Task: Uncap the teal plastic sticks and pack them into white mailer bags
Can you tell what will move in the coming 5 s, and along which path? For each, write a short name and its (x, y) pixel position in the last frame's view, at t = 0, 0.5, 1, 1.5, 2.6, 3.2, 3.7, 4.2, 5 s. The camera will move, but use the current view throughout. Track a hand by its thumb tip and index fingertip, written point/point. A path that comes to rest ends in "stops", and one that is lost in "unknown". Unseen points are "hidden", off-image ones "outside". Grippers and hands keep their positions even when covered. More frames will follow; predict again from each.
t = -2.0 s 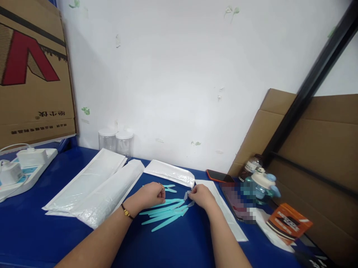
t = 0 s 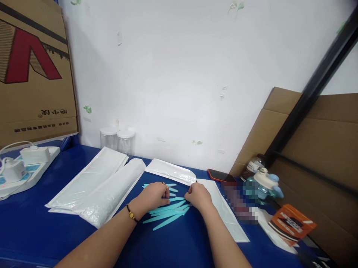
teal plastic stick: (174, 199) (175, 190) (176, 190) (171, 185) hidden hidden hidden hidden hidden
left hand: (168, 202)/(167, 200) (168, 193)/(168, 195) (170, 192)/(169, 194) (163, 186)/(164, 190) (173, 195)/(170, 195) (172, 190)/(170, 190) stops
right hand: (190, 194)/(190, 195) (190, 185)/(189, 183) (188, 183)/(189, 182) (190, 192)/(190, 190) (190, 181)/(188, 185) (189, 182)/(187, 179) (189, 183)/(186, 180) (186, 180)/(183, 186) (184, 182)/(180, 188)

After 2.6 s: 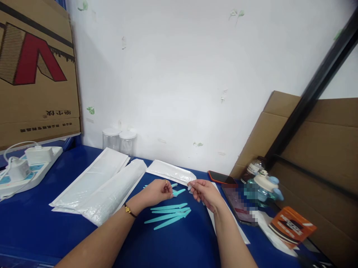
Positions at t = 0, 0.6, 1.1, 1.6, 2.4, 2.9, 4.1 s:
teal plastic stick: hidden hidden hidden (169, 207) (169, 207) (169, 207) (177, 192)
left hand: (174, 196)/(171, 196) (174, 191)/(171, 191) (174, 190)/(170, 191) (173, 191)/(171, 192) (173, 192)/(170, 192) (166, 191)/(166, 193) (169, 193)/(169, 195)
right hand: (191, 182)/(189, 186) (190, 183)/(188, 180) (190, 184)/(187, 181) (188, 181)/(184, 188) (185, 184)/(181, 189) (200, 186)/(200, 189) (193, 184)/(196, 182)

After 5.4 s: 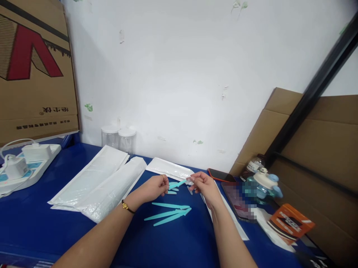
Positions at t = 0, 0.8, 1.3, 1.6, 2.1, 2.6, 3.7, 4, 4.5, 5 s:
teal plastic stick: (163, 214) (163, 214) (163, 214) (163, 214) (163, 214) (163, 214) (169, 207) (171, 203) (173, 186) (173, 185)
teal plastic stick: (169, 205) (169, 205) (172, 205) (176, 187) (176, 186) (177, 185) hidden hidden hidden hidden
teal plastic stick: (175, 185) (168, 189) hidden hidden hidden hidden hidden hidden hidden hidden
small translucent cap: hidden hidden hidden hidden hidden hidden (197, 190) (194, 193) (189, 198) (187, 190)
left hand: (166, 187)/(167, 189) (164, 190)/(165, 190) (167, 204)/(167, 206) (170, 190)/(168, 192) (169, 189)/(167, 191) (169, 189)/(167, 190) (168, 210)/(168, 208) (166, 204)/(167, 205) (171, 188)/(171, 194) (173, 187)/(170, 192)
right hand: (192, 177)/(192, 178) (191, 188)/(193, 189) (191, 190)/(191, 190) (195, 178)/(195, 180) (195, 177)/(195, 179) (194, 177)/(193, 179) (202, 198)/(200, 195) (196, 197)/(195, 196) (193, 192)/(191, 192) (192, 193)/(190, 194)

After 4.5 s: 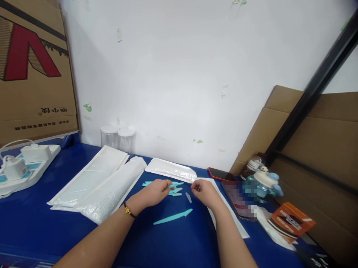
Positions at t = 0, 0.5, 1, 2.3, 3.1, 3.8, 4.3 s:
teal plastic stick: (173, 217) (173, 217) (173, 217) (173, 217) (176, 191) (175, 190) hidden
teal plastic stick: (172, 186) (172, 185) (173, 184) (173, 203) (173, 203) (173, 203) hidden
small translucent cap: (189, 197) (187, 189) (186, 180) hidden hidden hidden hidden
left hand: (171, 187)/(171, 193) (172, 186)/(170, 192) (172, 186)/(172, 190) (176, 216)/(175, 208) (173, 196)/(170, 197) (173, 192)/(170, 195) (164, 206)/(165, 187)
right hand: (193, 192)/(191, 191) (191, 193)/(190, 193) (188, 179)/(186, 180) (197, 193)/(194, 192) (193, 186)/(191, 187) (187, 183)/(187, 183) (188, 184)/(188, 184)

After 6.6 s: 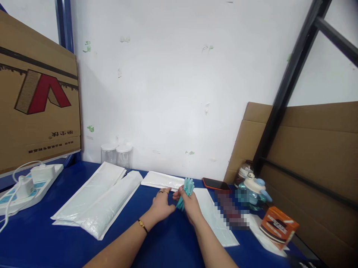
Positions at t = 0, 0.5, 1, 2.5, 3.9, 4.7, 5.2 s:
white padded mailer bag: (164, 181) (169, 184) (175, 193) (169, 195) (169, 189) (167, 213) (183, 221)
bundle of teal plastic sticks: (185, 194) (202, 188) (222, 173) (184, 163) hidden hidden hidden
left hand: (170, 203)/(170, 186) (169, 194)/(172, 177) (177, 192)/(181, 189) (172, 186)/(174, 179) (165, 180)/(169, 174) (172, 188)/(176, 190) (171, 175)/(180, 180)
right hand: (182, 186)/(179, 188) (203, 178)/(198, 184) (222, 164)/(217, 170) (191, 156)/(183, 160) (183, 160)/(183, 158) (195, 171)/(186, 163) (180, 177)/(180, 183)

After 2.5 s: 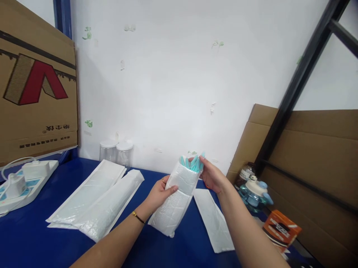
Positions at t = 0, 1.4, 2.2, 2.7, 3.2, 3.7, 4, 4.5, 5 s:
white padded mailer bag: (175, 198) (175, 191) (173, 217) (192, 226) (190, 230) (218, 216) (216, 218) (206, 206) (206, 206)
left hand: (178, 188)/(179, 181) (171, 182)/(174, 175) (179, 191)/(183, 193) (178, 177)/(187, 182) (183, 182)/(182, 186) (183, 193)/(181, 192) (177, 197)/(175, 193) (180, 204)/(174, 190) (179, 204)/(175, 191)
right hand: (199, 158)/(190, 162) (192, 162)/(191, 159) (206, 175)/(195, 165) (189, 180)/(188, 186) (201, 183)/(199, 186) (208, 183)/(205, 184) (207, 195)/(206, 184) (193, 202)/(198, 188) (227, 189)/(221, 179)

